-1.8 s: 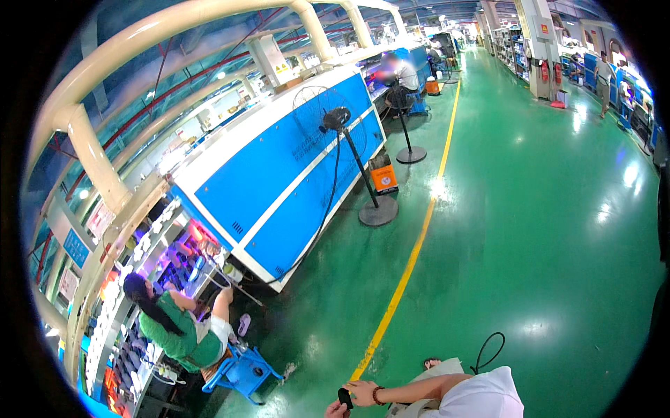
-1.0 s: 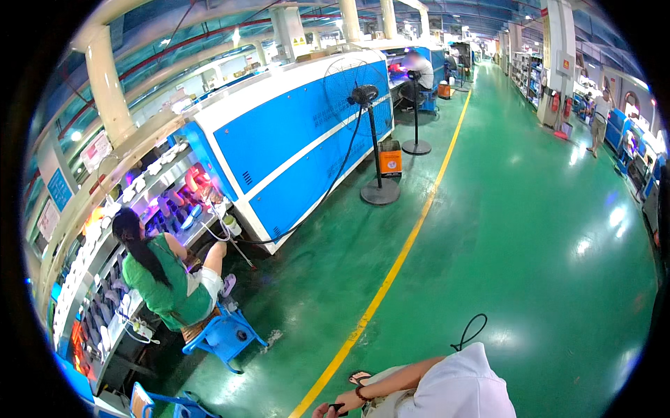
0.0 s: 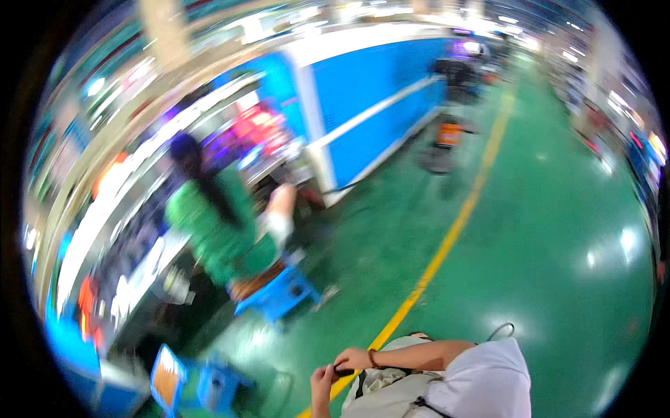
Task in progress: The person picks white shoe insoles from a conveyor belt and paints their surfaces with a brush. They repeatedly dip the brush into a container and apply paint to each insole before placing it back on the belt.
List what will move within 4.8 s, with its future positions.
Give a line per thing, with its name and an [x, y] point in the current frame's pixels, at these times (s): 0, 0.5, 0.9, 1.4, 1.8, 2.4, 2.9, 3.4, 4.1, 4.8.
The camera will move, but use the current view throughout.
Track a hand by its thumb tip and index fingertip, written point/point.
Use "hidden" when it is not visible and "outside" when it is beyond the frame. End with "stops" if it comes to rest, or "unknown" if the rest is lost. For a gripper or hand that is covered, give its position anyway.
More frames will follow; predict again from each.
white shoe sole with pink trim: hidden hidden hidden [106, 197] [106, 197] [106, 197] [110, 195] [104, 233] [119, 261] [112, 264]
black-handled brush with feed tube: hidden [155, 265] [155, 265] [155, 265] [155, 265] [155, 265] [156, 257] [164, 254] [119, 243] [103, 248]
left hand: [330, 365]/[331, 366] [290, 402]/[289, 401] [235, 366]/[238, 366] [187, 334]/[190, 335] [157, 306]/[159, 308] [115, 230]/[114, 226] [116, 199]/[114, 200] [101, 258]/[108, 251] [121, 268]/[130, 255] [114, 268]/[124, 257]
right hand: [336, 370]/[334, 368] [292, 401]/[290, 398] [236, 364]/[237, 364] [190, 334]/[191, 334] [161, 296]/[163, 300] [191, 285]/[183, 289] [167, 261]/[169, 261] [170, 255]/[173, 255] [130, 248]/[131, 246] [114, 257]/[114, 255]

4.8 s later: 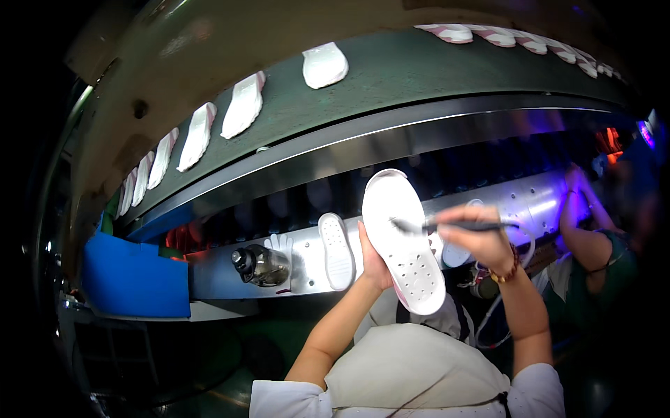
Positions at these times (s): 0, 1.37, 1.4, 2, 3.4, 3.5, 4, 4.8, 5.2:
white shoe sole with pink trim: [402, 241] [383, 186] [382, 185] [410, 177] [425, 234] [408, 219] [415, 223] [415, 206] [416, 189]
black-handled brush with feed tube: [452, 227] [459, 262] [459, 264] [476, 266] [508, 270] [510, 267] [492, 287] [488, 277] [494, 244]
left hand: [360, 220]/[412, 211] [345, 225]/[405, 191] [346, 225]/[406, 192] [362, 207]/[412, 188] [359, 206]/[399, 210] [350, 202]/[396, 197] [365, 205]/[411, 188] [352, 197]/[407, 169] [347, 183]/[403, 154]
right hand: [438, 240]/[433, 229] [442, 274]/[439, 260] [441, 278]/[437, 265] [459, 281]/[449, 270] [491, 279]/[486, 267] [489, 276]/[486, 263] [460, 287]/[460, 280] [466, 283]/[463, 270] [483, 258]/[479, 244]

